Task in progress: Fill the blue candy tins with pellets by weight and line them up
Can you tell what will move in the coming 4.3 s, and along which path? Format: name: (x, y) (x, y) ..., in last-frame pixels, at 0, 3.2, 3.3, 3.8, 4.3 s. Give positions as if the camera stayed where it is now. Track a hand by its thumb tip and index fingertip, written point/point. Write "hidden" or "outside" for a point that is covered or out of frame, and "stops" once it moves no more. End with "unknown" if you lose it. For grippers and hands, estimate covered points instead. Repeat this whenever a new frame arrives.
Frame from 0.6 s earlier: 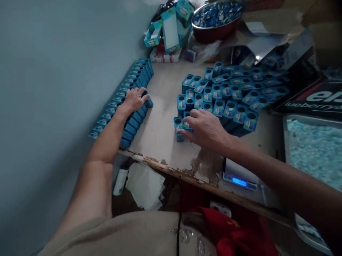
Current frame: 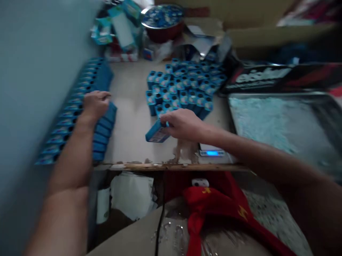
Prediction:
blue candy tin: (110, 109) hidden (105, 99) stops
blue candy tin: (159, 132) (225, 137) stops
left hand: (108, 98)/(111, 96) (163, 153)/(164, 152) (159, 152)/(160, 151) (156, 147)/(155, 147) (158, 147)/(156, 147)

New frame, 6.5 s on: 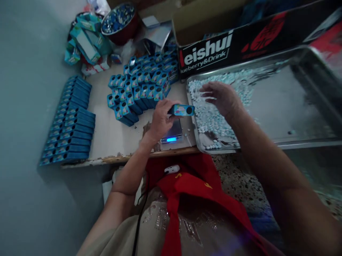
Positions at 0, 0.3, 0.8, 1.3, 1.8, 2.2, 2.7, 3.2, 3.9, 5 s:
blue candy tin: (182, 110) (192, 88) (169, 108) (165, 123) (165, 123) (165, 123) (165, 123) (165, 123) (165, 123) (71, 88)
blue candy tin: (159, 95) (159, 95) (159, 95) (159, 95) (159, 95) (159, 95) (159, 95) (159, 95) (159, 95) (169, 105)
left hand: (181, 114)/(180, 106) (192, 92)/(200, 91) (174, 115)/(163, 105) (145, 134)/(134, 123) (125, 142)/(116, 137) (132, 141)/(125, 135) (144, 140)/(138, 131) (147, 141)/(144, 135) (151, 140)/(146, 132) (77, 89)/(70, 84)
right hand: (206, 85)/(204, 88) (209, 85)/(203, 91) (203, 98)/(205, 89) (216, 97)/(215, 95) (182, 101)/(183, 104) (162, 115)/(171, 113) (164, 116)/(169, 111) (163, 119)/(162, 115) (160, 120)/(162, 115) (172, 101)/(174, 102)

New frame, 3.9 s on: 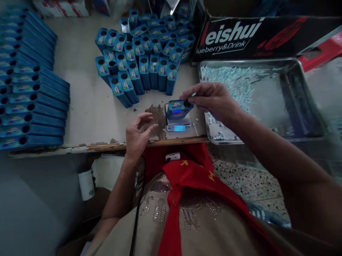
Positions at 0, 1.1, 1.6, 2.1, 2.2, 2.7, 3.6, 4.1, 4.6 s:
blue candy tin: (180, 108) (20, 25) (55, 71) (51, 65) stops
blue candy tin: (171, 78) (173, 89) (177, 110) (170, 109) (170, 109) (170, 109) (177, 111) (193, 105) (216, 86)
left hand: (157, 125)/(151, 116) (33, 31)/(15, 15) (70, 61)/(48, 55) (103, 111)/(98, 101) (109, 116)/(105, 109) (135, 122)/(136, 115) (177, 123)/(165, 104) (189, 106)/(194, 98) (209, 86)/(216, 80)
right hand: (182, 102)/(184, 97) (180, 85)/(179, 87) (182, 111)/(179, 112) (221, 113)/(226, 102) (214, 122)/(219, 101) (216, 109)/(223, 110) (222, 100)/(227, 100) (217, 91)/(212, 97) (216, 78)/(210, 93)

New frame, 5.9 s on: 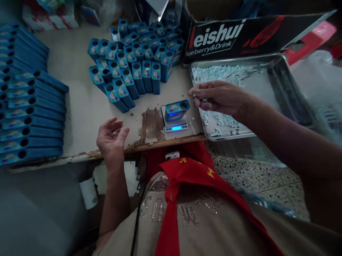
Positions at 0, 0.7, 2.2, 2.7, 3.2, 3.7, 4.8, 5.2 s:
blue candy tin: (177, 110) (177, 110) hidden (44, 71) stops
blue candy tin: (123, 93) (123, 93) (123, 103) (171, 109) (179, 109) stops
left hand: (130, 128)/(116, 119) (138, 126)/(128, 117) unknown
right hand: (189, 94)/(190, 96) (184, 96)/(187, 98) (131, 99)/(131, 104) (179, 112)/(181, 114) (229, 113)/(231, 103) (226, 117)/(233, 117) (185, 106)/(189, 105) (186, 104)/(189, 103)

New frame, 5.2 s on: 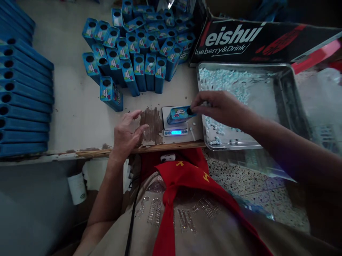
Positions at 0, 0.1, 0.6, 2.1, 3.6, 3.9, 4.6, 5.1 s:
blue candy tin: (181, 114) (181, 114) (181, 114) (200, 87) (154, 77) outside (10, 22) (27, 42)
blue candy tin: (111, 93) (111, 93) (111, 93) (111, 93) (111, 93) (111, 93) (132, 105) (179, 114)
left hand: (150, 127)/(142, 112) (149, 127)/(141, 112) (160, 124)/(151, 111) (193, 97)/(206, 93) (154, 76)/(143, 62) outside unknown
right hand: (191, 111)/(194, 109) (204, 99)/(210, 98) (222, 103)/(225, 104) (217, 90)/(208, 95) (210, 99)/(210, 97) (140, 104)/(132, 94) (145, 107)/(149, 110) (199, 115)/(199, 109)

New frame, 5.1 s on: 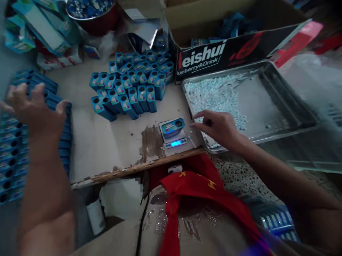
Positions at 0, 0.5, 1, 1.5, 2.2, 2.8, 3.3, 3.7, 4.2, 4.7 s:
blue candy tin: (173, 127) (173, 127) (173, 127) (173, 127) (174, 128) (156, 124) (37, 71) (55, 91) (66, 92) (66, 92)
blue candy tin: (151, 98) (151, 98) (151, 98) (151, 98) (151, 98) (151, 98) (156, 109) (177, 130) (174, 127) (174, 127)
left hand: (73, 99)/(51, 85) (120, 145)/(120, 144) (146, 142)/(141, 140) (175, 139)/(160, 122) (176, 137)/(164, 122) (163, 127)/(154, 117) (49, 64)/(25, 64) (59, 82)/(49, 91) (90, 118)/(79, 112) (143, 144)/(128, 135)
right hand: (193, 124)/(193, 119) (213, 119)/(211, 106) (224, 99)/(231, 105) (207, 107)/(212, 109) (186, 117)/(176, 117) (168, 99)/(166, 97) (160, 106)/(164, 110) (182, 129)/(180, 133) (211, 121)/(212, 121) (205, 127)/(201, 118)

